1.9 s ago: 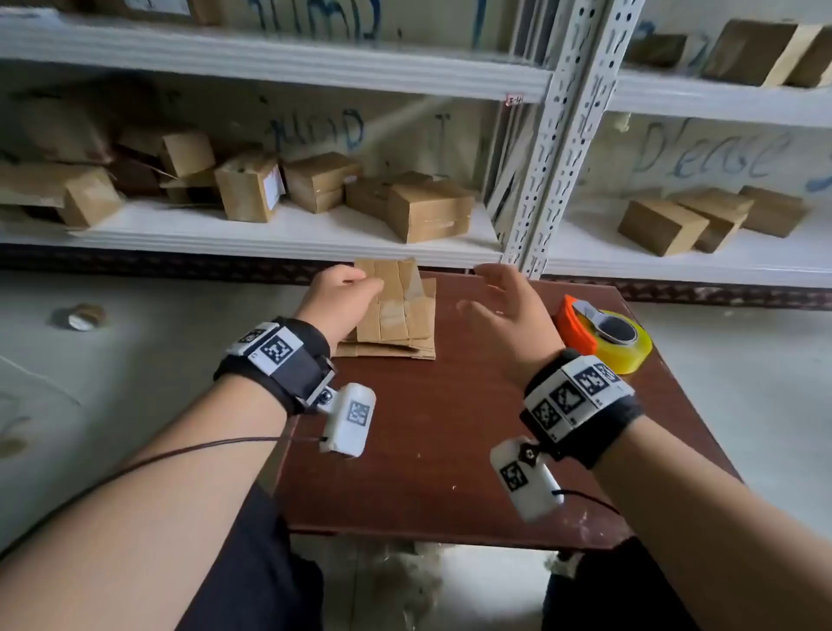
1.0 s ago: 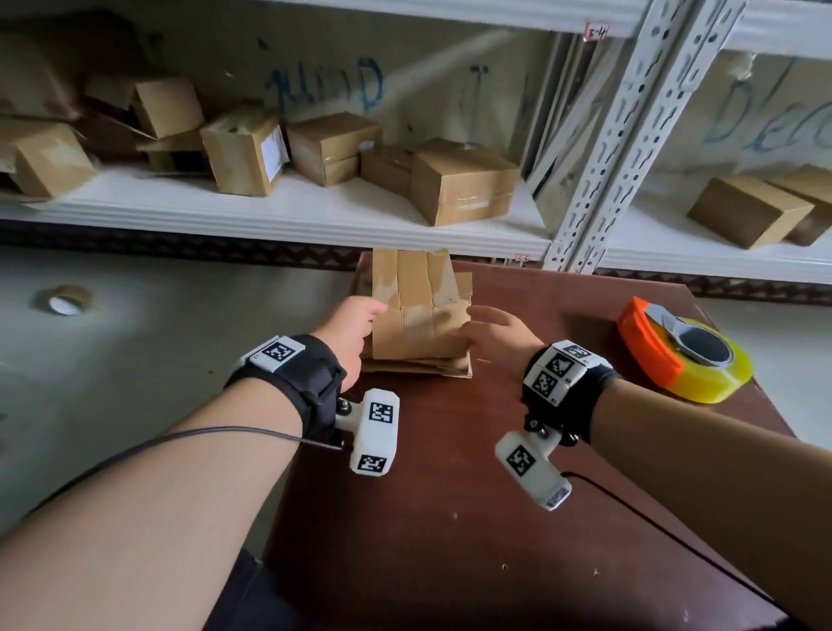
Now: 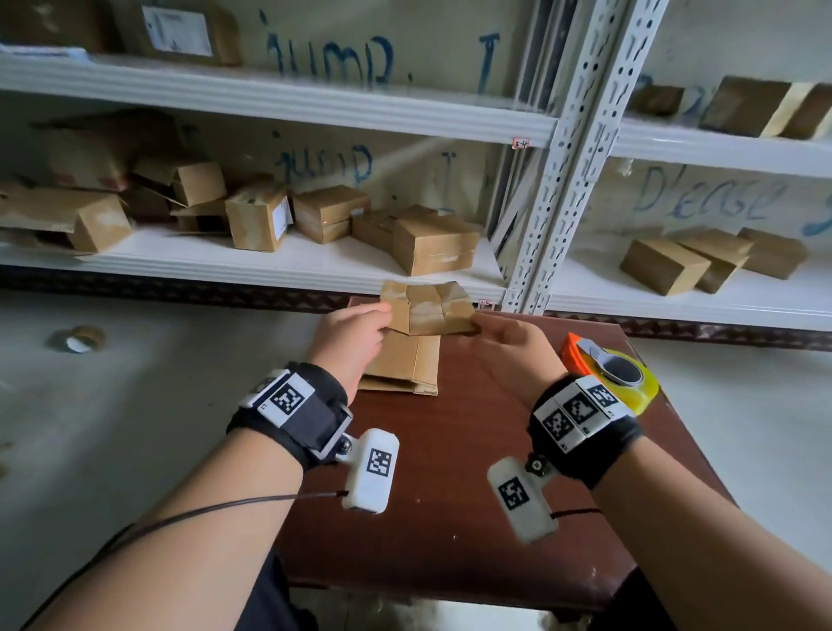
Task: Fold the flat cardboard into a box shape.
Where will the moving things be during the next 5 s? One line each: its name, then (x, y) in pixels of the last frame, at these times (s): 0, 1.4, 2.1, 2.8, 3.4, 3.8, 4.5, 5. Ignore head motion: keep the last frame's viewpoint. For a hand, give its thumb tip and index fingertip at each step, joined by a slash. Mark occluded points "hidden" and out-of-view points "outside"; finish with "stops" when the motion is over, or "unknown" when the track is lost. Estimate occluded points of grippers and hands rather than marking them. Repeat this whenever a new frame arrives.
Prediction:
small brown cardboard box: (428, 308) (469, 334) (463, 344) (448, 343) (454, 348) (454, 347) (454, 342) (464, 349)
left hand: (390, 318)/(395, 305) (413, 294)/(429, 318) (421, 347)/(387, 311) (399, 357)/(386, 347) (419, 368)/(398, 341) (432, 369)/(403, 327) (428, 379)/(399, 322) (445, 408)/(413, 314)
right hand: (465, 340)/(456, 322) (485, 349)/(468, 321) (512, 349)/(516, 337) (493, 353)/(493, 333) (496, 363)/(496, 345) (498, 362)/(498, 340) (490, 368)/(497, 339) (474, 388)/(503, 326)

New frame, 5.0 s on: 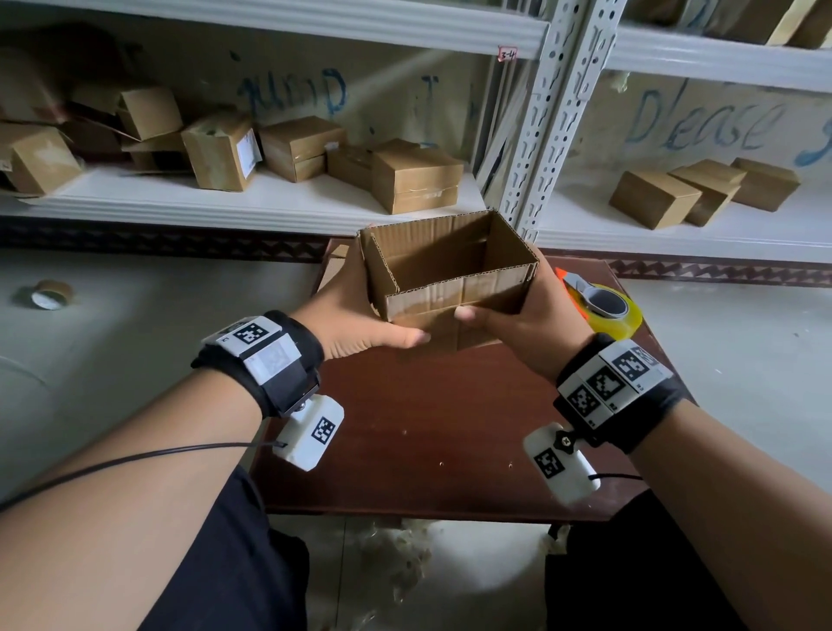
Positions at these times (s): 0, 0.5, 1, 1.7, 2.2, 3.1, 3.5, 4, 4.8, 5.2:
small brown cardboard box: (446, 276) (431, 275) (437, 270) (445, 266) (428, 261) (439, 266) (438, 264) (437, 270) (438, 300) (436, 356)
left hand: (427, 335)/(392, 242) (418, 325)/(396, 244) (402, 227)/(406, 218) (397, 237)/(417, 225) (367, 238)/(389, 216) (385, 248)/(402, 217) (387, 249)/(409, 218) (389, 256)/(406, 226) (397, 277)/(396, 250) (402, 326)/(390, 309)
right hand: (457, 314)/(487, 250) (446, 298)/(468, 238) (511, 229)/(470, 238) (523, 245)/(493, 250) (501, 256)/(468, 244) (498, 259)/(493, 219) (488, 263)/(482, 231) (484, 268)/(476, 229) (481, 293)/(480, 276) (463, 335)/(458, 321)

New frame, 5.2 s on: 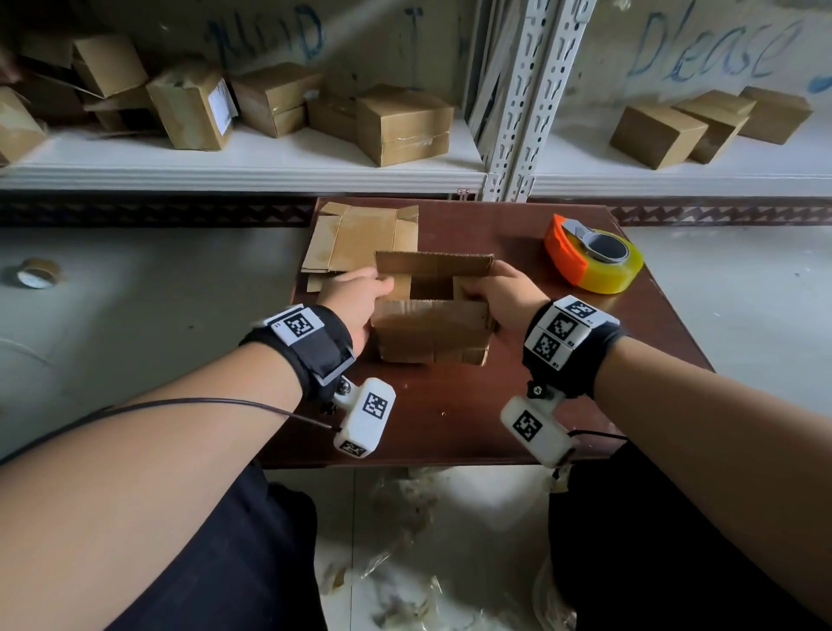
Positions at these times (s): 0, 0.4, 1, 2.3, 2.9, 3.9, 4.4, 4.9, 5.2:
small brown cardboard box: (433, 308) (440, 324) (440, 323) (442, 331) (426, 325) (430, 340) (430, 349) stops
left hand: (396, 279)/(384, 264) (404, 292)/(388, 279) (413, 290)/(404, 282) (450, 301)/(418, 275) (408, 280)/(376, 294) (416, 308)/(396, 295) (424, 330)/(402, 331) (422, 317)/(401, 334) (415, 314)/(397, 334)
right hand: (459, 285)/(454, 272) (464, 309)/(461, 295) (475, 304)/(469, 300) (466, 315)/(463, 314) (446, 291)/(454, 321) (447, 316)/(439, 332) (455, 316)/(449, 341) (442, 334)/(439, 331) (439, 340)/(440, 330)

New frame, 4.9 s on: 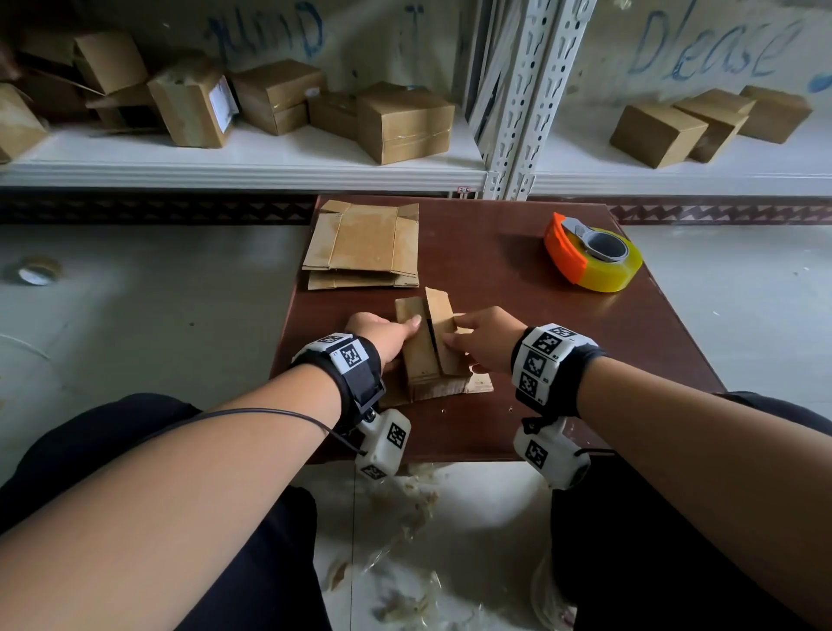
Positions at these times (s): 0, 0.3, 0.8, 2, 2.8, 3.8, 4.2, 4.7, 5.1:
left hand: (423, 315)/(402, 332) (416, 312)/(398, 331) (427, 321)/(406, 338) (424, 319)/(409, 335) (432, 319)/(414, 335) (432, 326)/(395, 307) (437, 340)/(405, 330) (406, 320)/(391, 330) (421, 326)/(393, 328)
right hand: (442, 332)/(439, 329) (440, 338)/(440, 328) (432, 332)/(437, 331) (438, 338)/(443, 329) (439, 338)/(450, 334) (439, 340)/(450, 344) (441, 345)/(443, 331) (474, 362)/(442, 312) (469, 369)/(439, 317)

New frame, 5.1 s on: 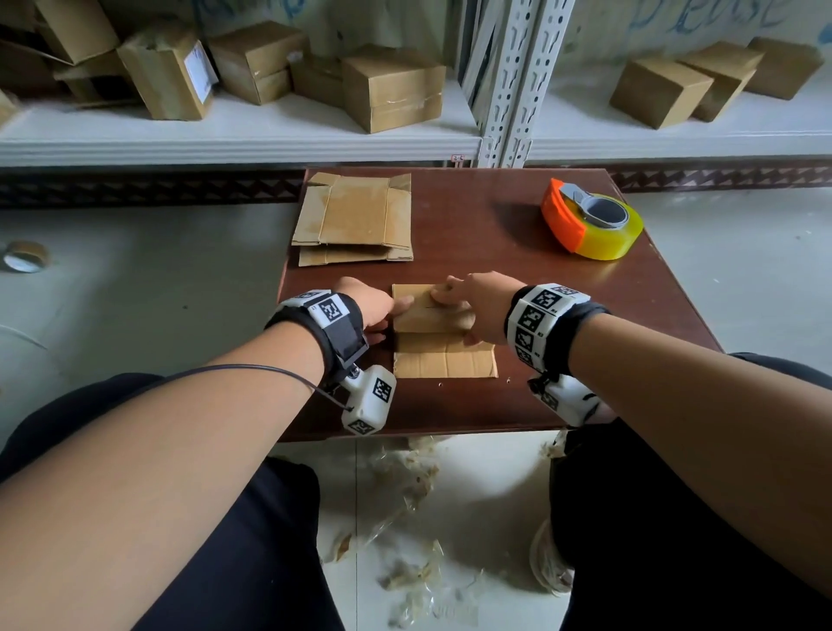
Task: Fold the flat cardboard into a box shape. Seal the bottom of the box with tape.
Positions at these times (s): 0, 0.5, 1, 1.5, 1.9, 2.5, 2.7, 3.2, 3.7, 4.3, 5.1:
small brown cardboard box: (437, 329) (438, 308) (418, 259) (454, 267) (455, 265) (449, 261) (443, 258) (415, 281) stops
orange tape dispenser with yellow roll: (591, 220) (591, 220) (591, 220) (587, 203) (562, 231) (563, 215) (544, 204) (469, 238) (453, 232) (471, 229) (470, 239)
left hand: (415, 299)/(387, 303) (424, 289)/(418, 281) (459, 272)/(456, 258) (481, 219)/(490, 218) (490, 229)/(498, 236) (459, 210)/(471, 219) (450, 203)/(458, 203) (402, 168)/(421, 197) (395, 211)/(399, 214) (430, 239)/(429, 211) (425, 232)/(436, 225)
right hand: (466, 341)/(434, 290) (445, 303)/(431, 275) (450, 269)/(439, 254) (521, 216)/(567, 202) (541, 228)/(555, 235) (545, 173)/(557, 221) (529, 154)/(536, 196) (449, 194)/(481, 243) (436, 192)/(473, 242) (463, 183)/(488, 238) (456, 182)/(484, 238)

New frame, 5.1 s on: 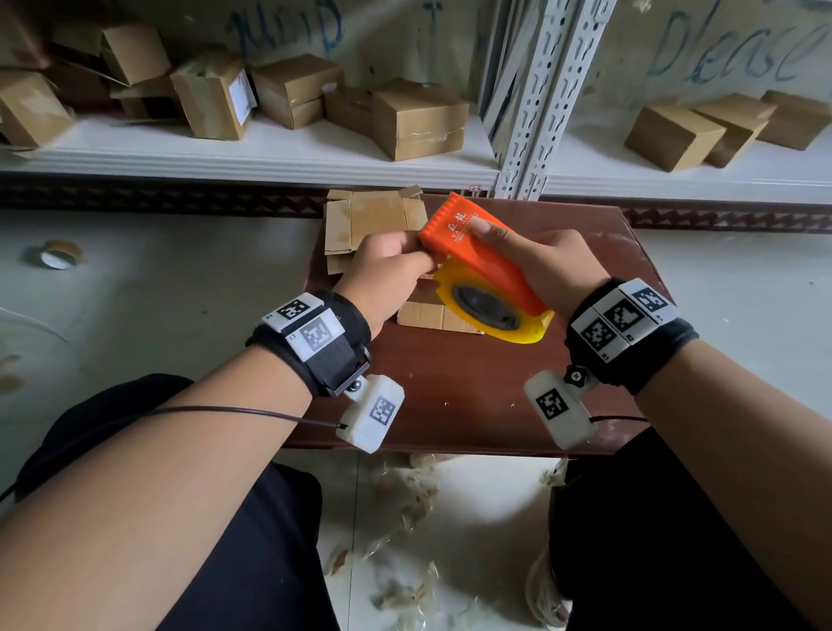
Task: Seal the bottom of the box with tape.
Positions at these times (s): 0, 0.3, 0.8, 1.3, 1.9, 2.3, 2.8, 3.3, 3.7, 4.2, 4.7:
orange tape dispenser with yellow roll: (485, 271) (486, 269) (482, 268) (482, 267) (490, 266) (493, 266) (491, 280) (496, 281) (494, 285) (498, 295) (503, 293)
left hand: (443, 260)/(454, 254) (454, 250)/(447, 243) (423, 260)/(433, 253) (447, 247)/(444, 247) (427, 257)/(434, 251) (412, 252)/(430, 242) (408, 211)/(395, 217) (415, 236)/(401, 229) (408, 229)/(385, 221) (421, 236)/(393, 227) (421, 278)/(418, 277)
right hand: (475, 218)/(497, 269) (479, 213)/(497, 259) (475, 214)/(501, 260) (477, 211)/(494, 256) (480, 211)/(511, 258) (477, 223)/(491, 242) (473, 249)/(512, 285) (481, 252)/(521, 290) (475, 259)/(514, 296) (472, 265)/(516, 299) (478, 276)/(541, 303)

